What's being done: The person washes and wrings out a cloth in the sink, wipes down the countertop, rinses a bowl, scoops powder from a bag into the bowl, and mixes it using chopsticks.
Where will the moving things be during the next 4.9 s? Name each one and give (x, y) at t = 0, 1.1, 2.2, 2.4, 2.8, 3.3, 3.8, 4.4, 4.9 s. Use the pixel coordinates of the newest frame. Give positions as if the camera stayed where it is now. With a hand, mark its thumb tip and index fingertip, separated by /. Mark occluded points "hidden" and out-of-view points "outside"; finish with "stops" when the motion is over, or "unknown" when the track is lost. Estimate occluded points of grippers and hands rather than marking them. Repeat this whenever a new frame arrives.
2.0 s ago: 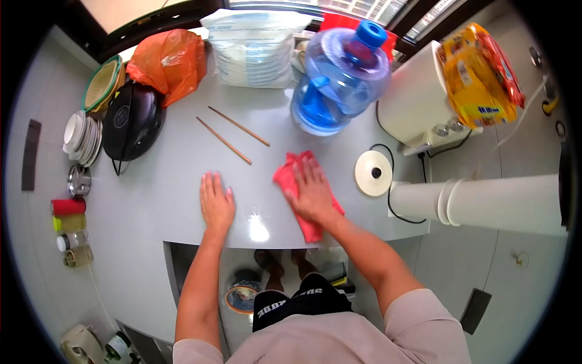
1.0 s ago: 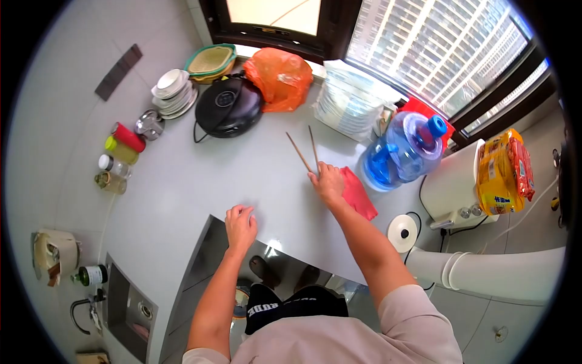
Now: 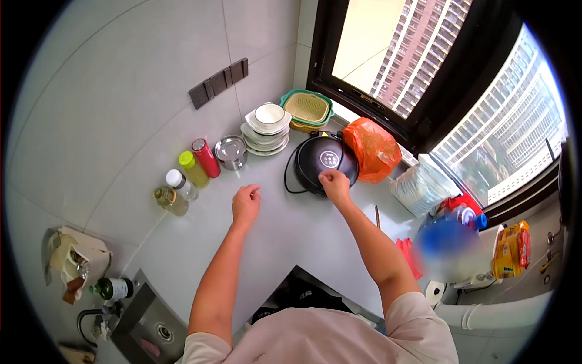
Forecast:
white square bowl: (268, 120) (264, 122) (230, 151) (221, 171) (183, 271) outside outside outside (125, 356)
left hand: (258, 193)/(258, 187) (260, 127)/(256, 134) (215, 165)/(217, 170) (206, 186)/(209, 191) (175, 296)/(181, 299) outside outside outside outside
right hand: (323, 177)/(324, 176) (289, 106)/(292, 106) (278, 120)/(285, 119) (255, 127)/(263, 129) (190, 253)/(198, 258) (177, 355)/(182, 351) outside (132, 363)/(130, 361) (121, 346)/(117, 342)

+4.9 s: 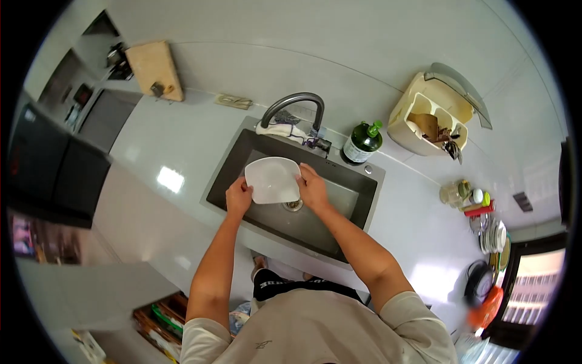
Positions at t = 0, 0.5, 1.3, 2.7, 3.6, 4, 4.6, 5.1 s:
white square bowl: (273, 180) (286, 168) (265, 165) (253, 148) (252, 144) (255, 149) (275, 166) (300, 172)
left hand: (251, 187)/(247, 181) (263, 171)/(265, 168) (244, 167)/(247, 166) (234, 145)/(239, 147) (231, 141)/(238, 143) (234, 145)/(240, 146) (252, 166)/(257, 165) (277, 177)/(281, 175)
right hand: (297, 175)/(297, 166) (310, 168)/(313, 167) (292, 165)/(296, 166) (287, 153)/(283, 155) (287, 152)/(283, 146) (289, 155)/(285, 151) (309, 172)/(317, 163) (329, 172)/(338, 163)

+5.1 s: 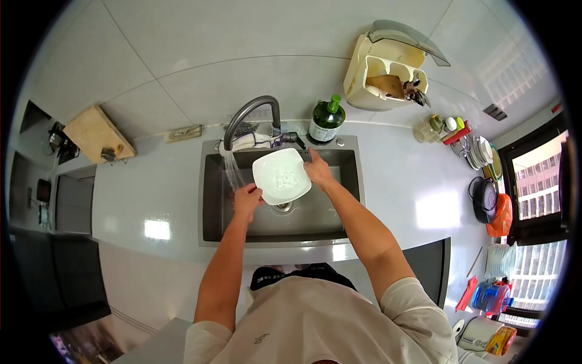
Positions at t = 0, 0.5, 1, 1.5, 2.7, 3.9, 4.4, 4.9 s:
white square bowl: (281, 177) (282, 179) (302, 194) (371, 223) (480, 262) (480, 256) stops
left hand: (261, 190)/(264, 186) (262, 195)/(264, 191) (275, 204)/(279, 199) (344, 220)/(349, 218) (476, 251)/(475, 252) (516, 250)/(517, 250) (514, 254)/(513, 251) (512, 253)/(512, 252)
right hand: (307, 163)/(311, 150) (305, 165)/(303, 151) (331, 191)/(332, 172) (395, 228)/(393, 220) (478, 277)/(479, 272) (515, 271)/(517, 268) (510, 271)/(511, 268) (514, 264)/(514, 263)

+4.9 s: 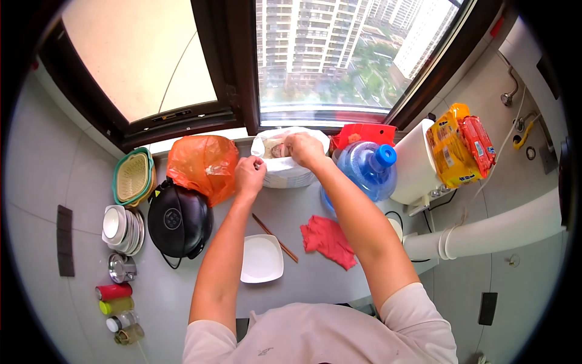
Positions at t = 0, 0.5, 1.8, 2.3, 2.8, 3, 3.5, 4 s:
white flour bag with blue print: (288, 160) (288, 162) (286, 160) (286, 160) (287, 160) (286, 160) (284, 163) (279, 167)
patterned paper cup: (281, 150) (282, 148) (269, 154) (269, 157) (275, 157) (277, 155) (286, 144) (267, 196)
left hand: (264, 164)/(261, 163) (264, 165)/(262, 162) (255, 168)/(255, 160) (255, 168)/(256, 155) (256, 170)/(253, 157) (256, 169)/(253, 156) (257, 169)/(255, 157) (233, 227)/(233, 216)
right hand: (292, 146)/(290, 143) (291, 142)/(289, 139) (272, 153)/(274, 153) (269, 166)/(274, 153) (274, 160)/(287, 144) (275, 154)/(289, 147) (289, 145)/(307, 137) (273, 200)/(283, 188)

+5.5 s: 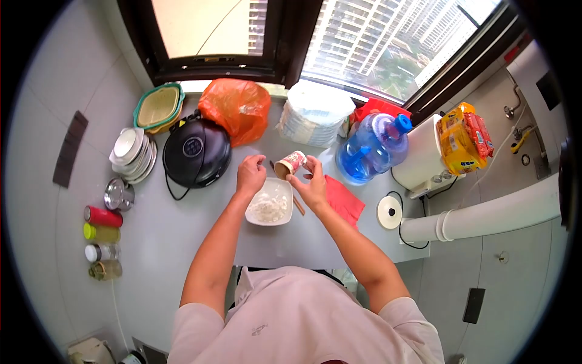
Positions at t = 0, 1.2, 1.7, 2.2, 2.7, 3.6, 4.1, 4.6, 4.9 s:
pair of wooden chopsticks: (292, 194) (292, 194) (292, 194) (285, 183) (291, 179) (217, 296) outside outside outside
white square bowl: (269, 202) (269, 202) (269, 202) (269, 202) (266, 203) (215, 313) outside outside outside
left hand: (260, 166)/(264, 158) (304, 103)/(300, 88) (270, 149)/(272, 138) (248, 210)/(247, 199) (253, 221)/(248, 206) (230, 335)/(211, 327) outside outside outside
right hand: (289, 177)/(309, 157) (331, 105)/(336, 97) (309, 160)/(309, 152) (298, 204)/(300, 199) (306, 197)/(308, 193) (217, 303)/(215, 303) outside outside outside

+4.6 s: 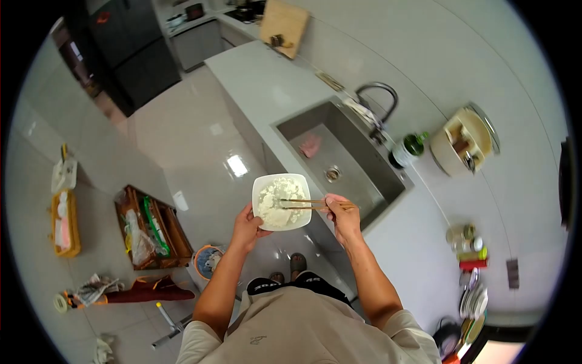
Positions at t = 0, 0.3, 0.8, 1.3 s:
pair of wooden chopsticks: (315, 204) (285, 168) (227, 143) (185, 120)
white square bowl: (282, 202) (248, 178) (199, 152) (166, 131)
left hand: (263, 221)/(261, 201) (236, 202)/(231, 187) (190, 173)/(188, 162) (159, 149)/(158, 141)
right hand: (332, 198)/(329, 195) (293, 162)/(291, 160) (230, 131)/(231, 131) (190, 106)/(192, 107)

